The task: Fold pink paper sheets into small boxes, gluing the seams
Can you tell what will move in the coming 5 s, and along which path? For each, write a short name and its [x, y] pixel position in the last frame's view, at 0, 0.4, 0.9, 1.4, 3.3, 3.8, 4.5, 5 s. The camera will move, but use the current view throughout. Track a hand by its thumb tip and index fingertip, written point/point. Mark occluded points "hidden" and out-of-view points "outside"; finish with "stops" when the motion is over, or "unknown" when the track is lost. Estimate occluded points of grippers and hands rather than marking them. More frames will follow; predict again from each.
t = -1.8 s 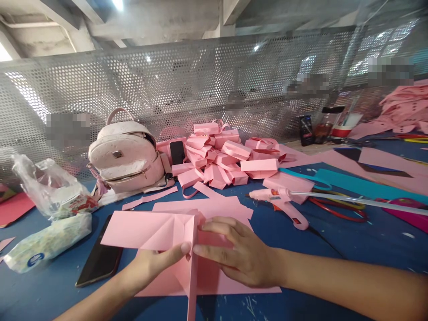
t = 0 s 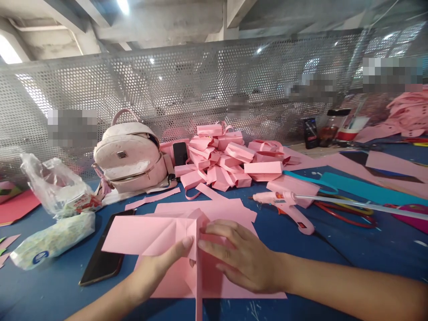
creased pink paper sheet: [177, 248] [172, 246] [171, 248] [173, 250] [198, 240] [206, 260] [196, 295] [183, 290]
right hand: [220, 264]/[198, 243] [219, 271]/[197, 244] [218, 269]/[195, 246] [219, 277]/[201, 230] unknown

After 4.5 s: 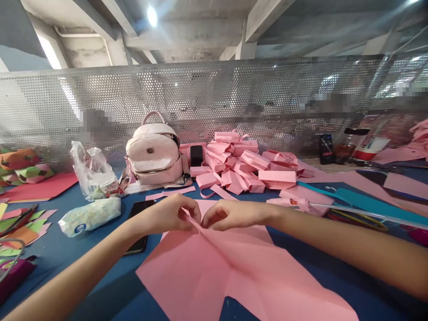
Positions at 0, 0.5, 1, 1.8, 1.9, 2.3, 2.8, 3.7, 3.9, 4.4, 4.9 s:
creased pink paper sheet: [224, 269] [211, 266] [212, 259] [207, 207] [210, 210] [219, 220] [205, 199] [238, 246] [237, 238] [228, 238] [224, 243]
left hand: [190, 227]/[198, 227] [193, 227]/[192, 223] [200, 209]/[206, 197] [174, 167]/[176, 146] [195, 190]/[195, 161] [203, 202]/[210, 188] [171, 164]/[180, 163] [192, 192]/[211, 187] [183, 194]/[193, 169] [199, 196]/[199, 189] [200, 198]/[200, 193]
right hand: [214, 232]/[207, 239] [210, 230]/[209, 237] [215, 222]/[218, 218] [243, 193]/[241, 201] [240, 194]/[238, 201] [221, 200]/[236, 208] [233, 195]/[236, 207] [259, 200]/[233, 192] [255, 198]/[231, 185] [234, 197]/[228, 181] [229, 215]/[234, 216]

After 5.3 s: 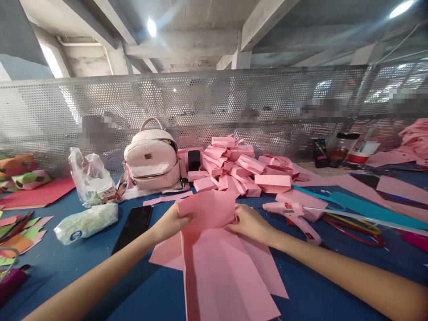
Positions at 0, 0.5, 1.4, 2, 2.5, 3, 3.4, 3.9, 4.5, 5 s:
creased pink paper sheet: [219, 256] [222, 272] [219, 252] [224, 252] [224, 253] [222, 252] [220, 253] [224, 252] stops
left hand: [197, 214]/[203, 205] [188, 244]/[222, 242] [191, 213]/[197, 208] [196, 214]/[201, 205] [199, 212]/[202, 209] [197, 211]/[201, 208] [197, 210]/[200, 205] [198, 217]/[204, 213] [199, 214]/[205, 208] [193, 215]/[200, 208]
right hand: [229, 225]/[226, 225] [244, 227]/[227, 233] [223, 227]/[228, 227] [218, 221]/[218, 220] [219, 220]/[218, 218] [222, 220]/[239, 223] [221, 221]/[241, 227] [221, 218]/[228, 227] [222, 220]/[226, 220] [222, 214]/[225, 218]

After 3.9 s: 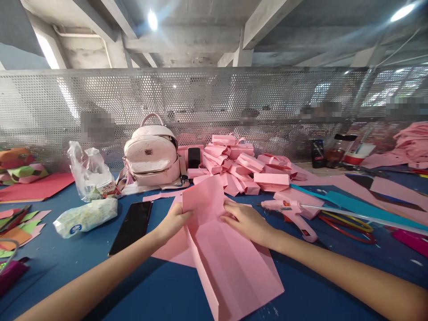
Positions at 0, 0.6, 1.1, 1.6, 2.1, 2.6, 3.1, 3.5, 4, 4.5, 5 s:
creased pink paper sheet: [224, 247] [225, 247] [224, 244] [221, 247] [217, 253] [217, 256] [209, 246] [209, 247] [207, 246] [208, 243] [207, 242]
left hand: [199, 212]/[205, 209] [200, 209]/[206, 204] [194, 211]/[201, 205] [194, 207]/[196, 205] [196, 210]/[199, 205] [198, 212]/[201, 209] [224, 274]/[232, 258] [218, 266]/[227, 242] [221, 261]/[226, 241] [217, 256]/[226, 246] [195, 205]/[196, 204]
right hand: [221, 215]/[228, 223] [222, 217]/[226, 216] [221, 211]/[224, 214] [223, 212]/[216, 202] [225, 216]/[213, 215] [227, 222]/[212, 220] [233, 229]/[222, 227] [234, 234]/[223, 233] [243, 244]/[238, 253] [241, 230]/[234, 242] [248, 216]/[242, 228]

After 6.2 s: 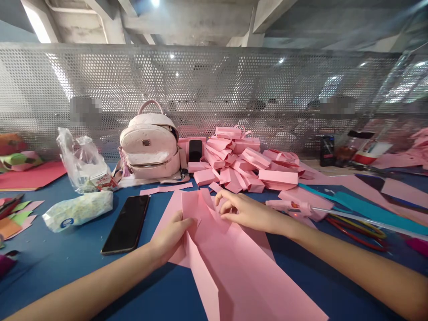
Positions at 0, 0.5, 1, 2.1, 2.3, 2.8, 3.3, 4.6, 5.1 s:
creased pink paper sheet: [227, 259] [226, 260] [227, 261] [230, 262] [230, 262] [231, 263] [229, 263] [220, 263] [215, 262]
right hand: [226, 216]/[219, 210] [227, 225]/[234, 221] [236, 234]/[233, 221] [235, 234]/[231, 217] [234, 233]/[228, 217] [233, 232]/[229, 221] [229, 229]/[231, 229] [213, 222]/[215, 227] [211, 223]/[215, 218]

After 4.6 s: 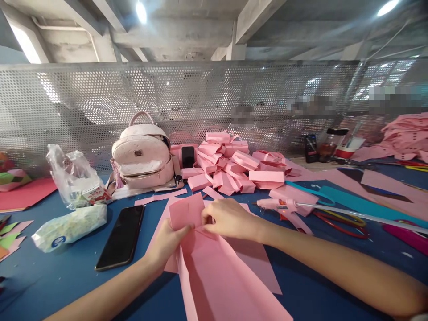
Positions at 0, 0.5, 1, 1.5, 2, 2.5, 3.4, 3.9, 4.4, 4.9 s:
creased pink paper sheet: [214, 265] [209, 265] [200, 261] [197, 269] [200, 269] [200, 270] [203, 268] [227, 259] [231, 268] [225, 267]
left hand: [198, 221]/[198, 219] [197, 226]/[195, 215] [189, 220]/[188, 211] [192, 218]/[191, 224] [191, 216]/[192, 218] [192, 217]/[190, 225] [194, 215]/[194, 221] [193, 217]/[193, 214] [201, 228]/[200, 222] [200, 226]/[197, 219]
right hand: [206, 226]/[208, 230] [204, 226]/[208, 221] [203, 227]/[203, 225] [192, 235]/[187, 220] [189, 224]/[190, 221] [188, 228]/[189, 221] [190, 226]/[189, 221] [207, 219]/[206, 207] [205, 235]/[203, 236] [205, 234]/[202, 236]

